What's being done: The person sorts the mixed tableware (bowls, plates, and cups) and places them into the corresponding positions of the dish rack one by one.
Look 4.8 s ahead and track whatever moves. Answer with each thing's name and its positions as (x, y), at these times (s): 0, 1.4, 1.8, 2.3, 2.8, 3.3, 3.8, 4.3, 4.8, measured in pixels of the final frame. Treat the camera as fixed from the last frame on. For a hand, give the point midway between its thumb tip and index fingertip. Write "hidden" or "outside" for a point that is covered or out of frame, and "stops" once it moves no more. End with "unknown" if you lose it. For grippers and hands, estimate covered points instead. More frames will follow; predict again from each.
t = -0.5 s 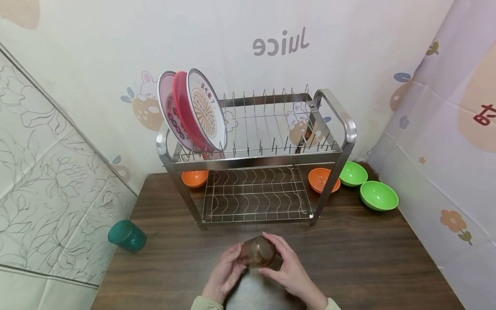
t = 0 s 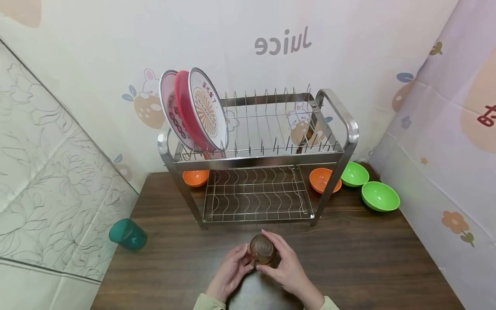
brown translucent cup: (262, 249) (282, 211) (278, 193) (268, 173) (262, 162) (258, 157) (256, 156) stops
left hand: (257, 248) (210, 242) (212, 241) (236, 242) (250, 247) (251, 248) (253, 249) (257, 250) (249, 249)
right hand: (266, 251) (288, 212) (285, 192) (272, 167) (267, 156) (267, 151) (263, 150) (261, 150) (267, 160)

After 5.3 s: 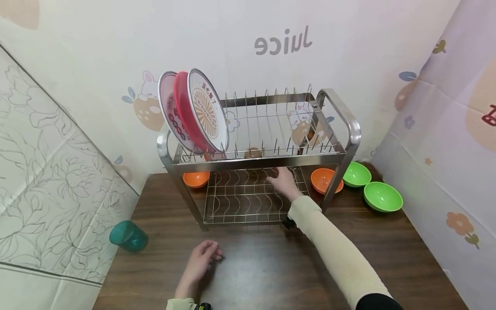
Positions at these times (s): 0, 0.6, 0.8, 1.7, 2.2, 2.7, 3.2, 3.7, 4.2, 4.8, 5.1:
teal translucent cup: (129, 236) (129, 236) (129, 236) (129, 236) (129, 236) (129, 236) (133, 233) (133, 233) (136, 233) (146, 241) (157, 245)
left hand: (225, 247) (215, 245) (208, 244) (169, 236) (139, 230) (134, 224) (140, 228) (145, 233) (145, 234) (148, 238) (158, 239)
right hand: (278, 173) (283, 188) (287, 204) (319, 238) (323, 242) (304, 249) (299, 253) (297, 255) (306, 252) (318, 247) (319, 246)

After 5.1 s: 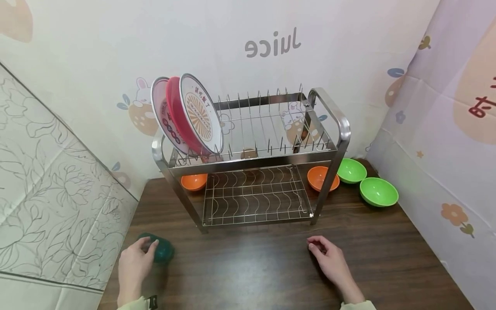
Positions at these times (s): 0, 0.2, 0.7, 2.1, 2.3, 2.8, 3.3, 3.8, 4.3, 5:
teal translucent cup: (157, 248) (167, 252) (193, 256) (260, 255) (262, 255) (262, 248) (263, 245) (260, 244) (270, 224) (275, 183)
left hand: (158, 242) (168, 244) (194, 248) (254, 249) (256, 249) (254, 244) (257, 242) (252, 246) (221, 244) (219, 244)
right hand: (317, 243) (316, 242) (306, 248) (285, 247) (283, 247) (278, 246) (272, 244) (269, 243) (280, 222) (282, 180)

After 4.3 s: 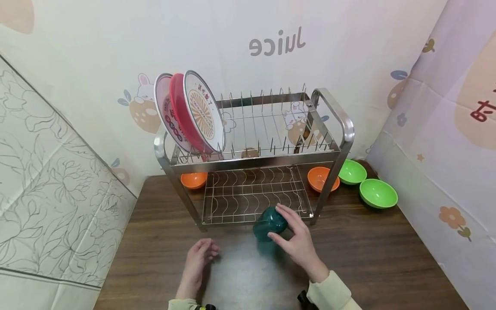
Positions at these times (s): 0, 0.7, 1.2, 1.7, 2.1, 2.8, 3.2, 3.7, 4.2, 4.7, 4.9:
teal translucent cup: (270, 224) (276, 183) (278, 171) (282, 160) (281, 158) stops
left hand: (220, 243) (219, 243) (225, 244) (243, 246) (246, 247) (244, 246) (220, 244) (206, 245) (214, 243) (231, 246) (240, 247)
right hand: (281, 222) (283, 180) (286, 166) (291, 153) (291, 152) unknown

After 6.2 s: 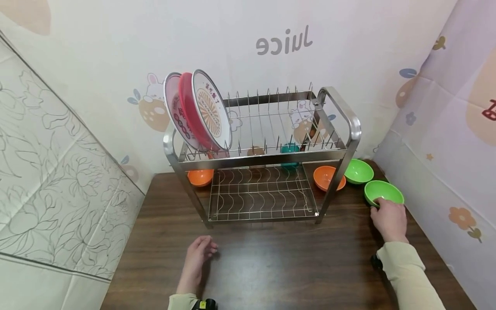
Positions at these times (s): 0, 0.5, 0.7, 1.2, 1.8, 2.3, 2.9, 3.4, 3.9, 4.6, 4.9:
green plastic bowl: (384, 195) (381, 205) (378, 209) (370, 219) (339, 231) (303, 244) (271, 262) (265, 264) (265, 259) (260, 254) (255, 243)
left hand: (218, 241) (214, 241) (215, 241) (219, 240) (223, 240) (237, 241) (260, 249) (258, 259) (257, 260) (256, 254) (248, 243)
right hand: (384, 206) (374, 211) (371, 216) (364, 225) (346, 233) (313, 247) (285, 262) (284, 260) (288, 251) (289, 245) (300, 238)

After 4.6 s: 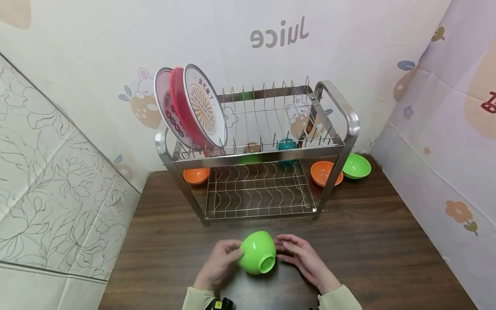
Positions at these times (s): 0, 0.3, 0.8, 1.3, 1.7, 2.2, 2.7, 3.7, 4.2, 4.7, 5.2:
green plastic bowl: (257, 252) (252, 241) (235, 213) (223, 199) (223, 194) stops
left hand: (254, 252) (246, 241) (231, 217) (222, 203) (223, 197) (225, 197) (221, 198) (224, 201) (223, 211) (222, 226) (240, 236)
right hand: (287, 242) (298, 235) (316, 231) (316, 233) (295, 244) (290, 252) (292, 251) (321, 230) (347, 221) (351, 212) (346, 197)

